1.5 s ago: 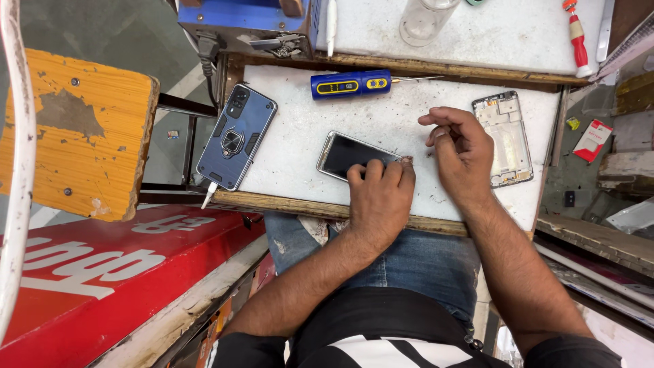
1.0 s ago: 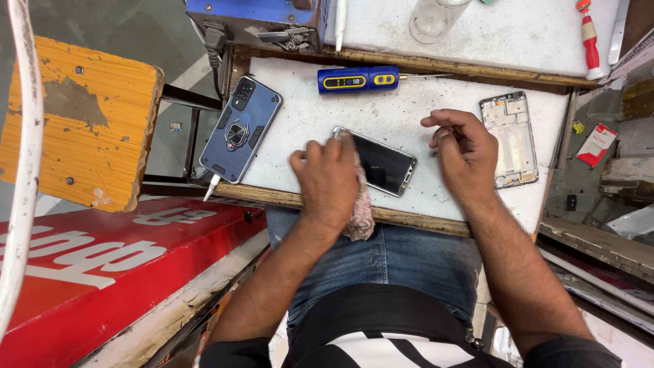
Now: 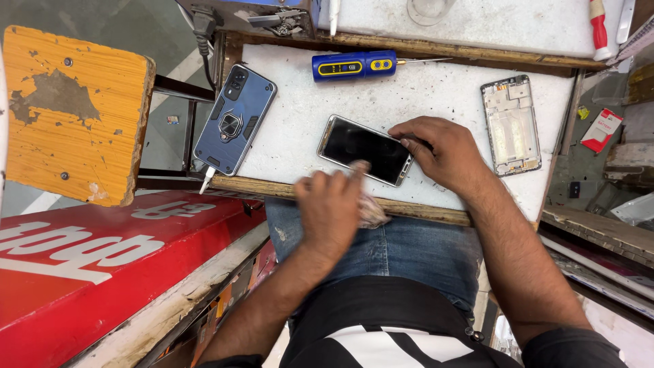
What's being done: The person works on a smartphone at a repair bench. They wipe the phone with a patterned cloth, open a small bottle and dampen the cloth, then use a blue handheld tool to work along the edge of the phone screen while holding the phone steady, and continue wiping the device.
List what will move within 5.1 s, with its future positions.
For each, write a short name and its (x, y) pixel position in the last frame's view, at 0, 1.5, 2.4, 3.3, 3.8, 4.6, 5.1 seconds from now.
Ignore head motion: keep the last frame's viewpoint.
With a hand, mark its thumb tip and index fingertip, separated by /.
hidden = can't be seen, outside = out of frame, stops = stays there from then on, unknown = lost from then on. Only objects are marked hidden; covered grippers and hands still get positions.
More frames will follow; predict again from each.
floral patterned cloth: (369, 210) (402, 194) (404, 193) (392, 213) (400, 203) (390, 216) (395, 206)
left hand: (357, 189)/(360, 166) (395, 175)/(404, 151) (395, 176)/(405, 154) (385, 202)/(393, 180) (393, 186)/(403, 163) (382, 205)/(391, 181) (380, 192)/(389, 164)
right hand: (400, 144)/(393, 133) (418, 125)/(418, 83) (419, 121)/(426, 79) (418, 124)/(420, 84) (417, 123)/(415, 87) stops

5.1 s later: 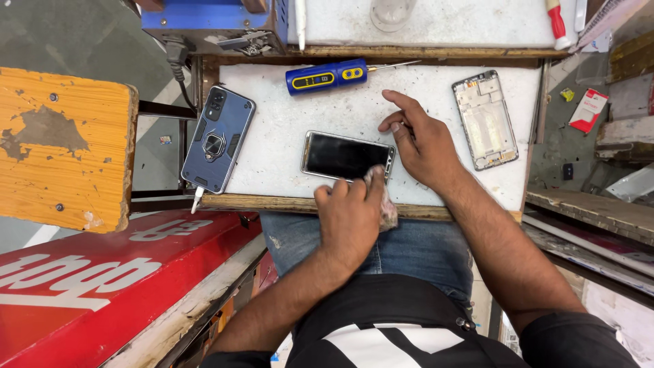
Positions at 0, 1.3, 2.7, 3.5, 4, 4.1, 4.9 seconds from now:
floral patterned cloth: (386, 206) (340, 193) (208, 266) (234, 164) stops
blue and yellow rotary tool: (327, 77) (327, 77) (327, 77) (340, 75) (348, 216) (362, 225) (347, 202)
silver-edged phone with black screen: (347, 157) (347, 157) (347, 157) (360, 157) stops
left hand: (368, 194)/(374, 166) (317, 162)/(319, 134) (162, 264)/(164, 265) (347, 88)/(345, 55) (362, 222)/(352, 182) (374, 233)/(366, 195) (361, 206)/(339, 194)
right hand: (395, 126)/(389, 93) (398, 125)/(392, 95) (379, 183)/(385, 130) (396, 183)/(405, 143) (412, 173)/(406, 157) (411, 170)/(403, 166) (382, 190)/(391, 138)

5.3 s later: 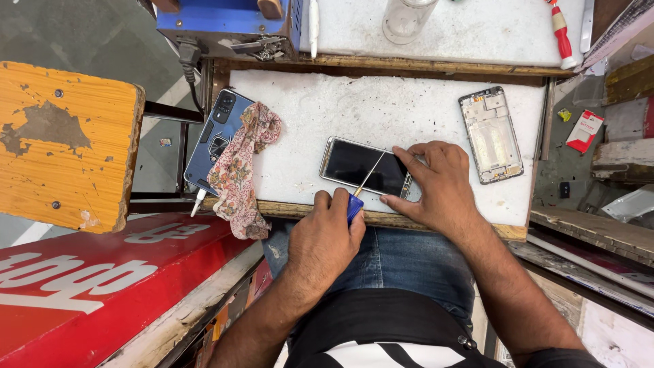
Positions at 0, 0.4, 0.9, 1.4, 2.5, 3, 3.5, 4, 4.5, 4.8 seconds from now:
blue and yellow rotary tool: (350, 212) (349, 209) (343, 206) (338, 205) (338, 203) (342, 204) (342, 205) (342, 205) (338, 205) (336, 203)
left hand: (362, 215)/(341, 202) (360, 213)/(339, 199) (354, 211)/(334, 195) (349, 209)/(329, 191) (349, 207)/(329, 187) (351, 207)/(331, 193) (353, 209)/(333, 198) (352, 211)/(331, 201) (348, 209)/(327, 201) (347, 209)/(326, 200)

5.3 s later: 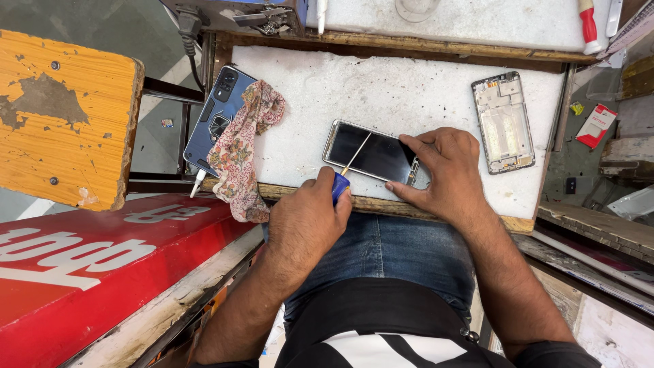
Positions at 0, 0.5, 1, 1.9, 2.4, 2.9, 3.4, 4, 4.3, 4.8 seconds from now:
blue and yellow rotary tool: (337, 188) (333, 187) (333, 187) (330, 187) (326, 185) (322, 185) stops
left hand: (349, 194)/(327, 184) (345, 192)/(323, 183) (344, 192)/(321, 183) (338, 190)/(317, 181) (336, 188)/(315, 182) (334, 189)/(313, 183) (330, 188)/(309, 181) stops

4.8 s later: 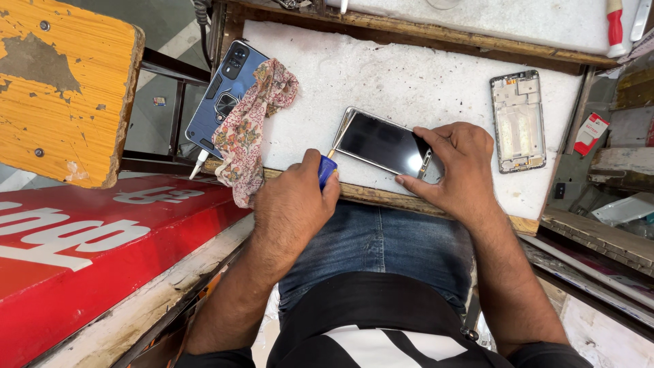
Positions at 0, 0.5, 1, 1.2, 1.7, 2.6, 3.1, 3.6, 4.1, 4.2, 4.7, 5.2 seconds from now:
blue and yellow rotary tool: (325, 172) (326, 172) (323, 172) (330, 174) (333, 178) (341, 182) (333, 177) (339, 209) (333, 176) (342, 152) (336, 172) (324, 197)
silver-edged phone with black screen: (383, 144) (382, 144) (381, 144) (382, 144) (381, 144) (380, 147) (382, 146) (392, 136) (392, 136) (392, 136) (414, 127) (415, 129)
left hand: (335, 175)/(313, 169) (337, 177)/(315, 169) (336, 176)/(314, 168) (338, 177)/(316, 170) (346, 180)/(324, 175) (351, 186)/(328, 178) (343, 181)/(321, 172) (355, 223)/(350, 183) (351, 183)/(345, 148) (358, 154)/(349, 122) (353, 175)/(342, 152) (336, 201)/(320, 176)
right hand: (397, 182)/(415, 131) (397, 182)/(414, 131) (397, 183)/(415, 132) (396, 183)/(415, 132) (396, 183)/(418, 140) (392, 190)/(417, 146) (396, 186)/(423, 146) (427, 182)/(429, 167) (476, 169)/(467, 176) (437, 188)/(433, 185) (412, 161)/(425, 122) (381, 186)/(399, 135)

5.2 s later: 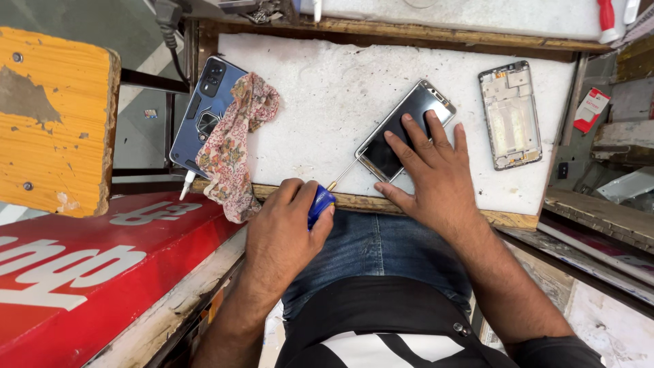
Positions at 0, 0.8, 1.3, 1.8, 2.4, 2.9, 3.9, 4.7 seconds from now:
blue and yellow rotary tool: (318, 205) (322, 204) (326, 202) (328, 199) (332, 195) (335, 187) (340, 181) (346, 179)
left hand: (330, 210)/(312, 184) (334, 210)/(315, 185) (337, 208)/(317, 183) (339, 206)/(320, 179) (344, 202)/(323, 177) (347, 195)/(326, 169) (352, 188)/(330, 166) (357, 185)/(335, 161)

